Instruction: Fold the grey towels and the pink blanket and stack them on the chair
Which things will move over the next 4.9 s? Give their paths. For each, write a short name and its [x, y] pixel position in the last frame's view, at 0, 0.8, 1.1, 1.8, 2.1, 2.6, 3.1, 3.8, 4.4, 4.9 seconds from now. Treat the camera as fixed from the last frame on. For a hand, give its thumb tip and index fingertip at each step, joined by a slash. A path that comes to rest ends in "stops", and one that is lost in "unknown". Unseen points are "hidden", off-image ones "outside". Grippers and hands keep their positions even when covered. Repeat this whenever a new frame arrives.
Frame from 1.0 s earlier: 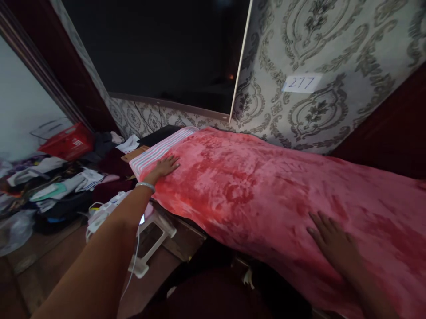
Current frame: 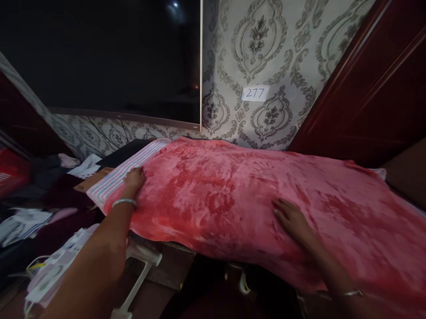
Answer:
pink fleece blanket: [256, 199] [255, 199] [251, 199] [253, 197] [250, 195] [252, 195] [253, 198] [258, 211] [278, 220] [272, 218]
left hand: [142, 171]/[142, 168] [142, 172]/[141, 168] [141, 173]/[140, 167] [145, 170]/[146, 166] [146, 174]/[151, 170] unknown
right hand: [274, 209]/[270, 203] [237, 194]/[237, 192] [236, 194]/[236, 196] [239, 192]/[238, 198] [240, 194]/[236, 194] [235, 195]/[239, 198] [243, 190]/[244, 193] [258, 194]/[255, 198] [306, 177]/[295, 178] [281, 169]/[278, 176]

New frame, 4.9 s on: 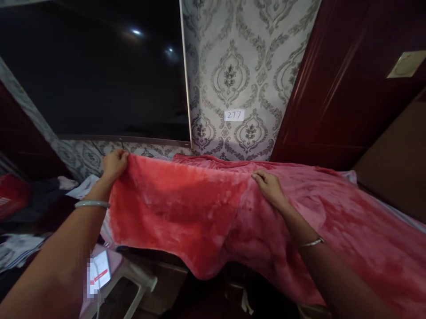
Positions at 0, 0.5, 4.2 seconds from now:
pink fleece blanket: [250, 217] [248, 212] [215, 199]
left hand: [126, 154]/[128, 155] [149, 159]/[151, 158] unknown
right hand: [253, 175]/[253, 181] [242, 178]/[245, 183] [425, 232]/[413, 225]

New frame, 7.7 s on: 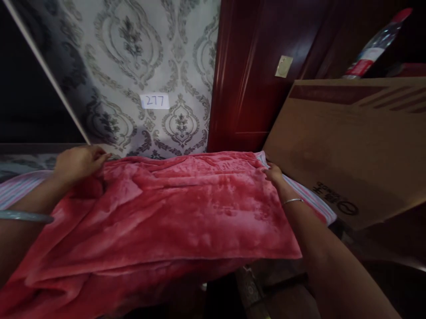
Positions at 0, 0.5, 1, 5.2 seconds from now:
pink fleece blanket: [160, 217] [182, 229] [169, 237] [142, 199]
left hand: [109, 155]/[100, 155] [95, 232]/[104, 220] outside unknown

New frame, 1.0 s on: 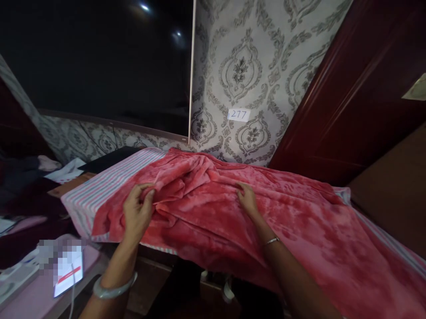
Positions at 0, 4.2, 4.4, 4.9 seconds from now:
pink fleece blanket: [233, 217] [221, 181] [220, 174] [222, 183]
right hand: [237, 191]/[233, 184] [367, 151]/[364, 149] [421, 134]/[410, 132] unknown

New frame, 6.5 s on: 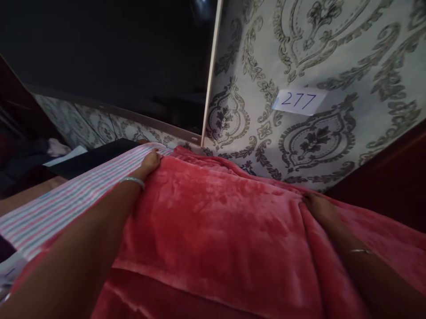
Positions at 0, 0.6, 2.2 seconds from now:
pink fleece blanket: [240, 235] [257, 257] [269, 287]
left hand: [161, 154]/[160, 151] [109, 200]/[114, 195] [87, 219]/[84, 224]
right hand: [303, 197]/[300, 197] [300, 309]/[282, 276] unknown

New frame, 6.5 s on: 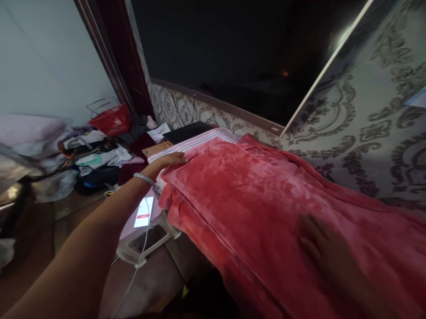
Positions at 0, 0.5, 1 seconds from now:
right hand: [305, 228]/[299, 210] [297, 294]/[289, 262] [288, 281]/[289, 252]

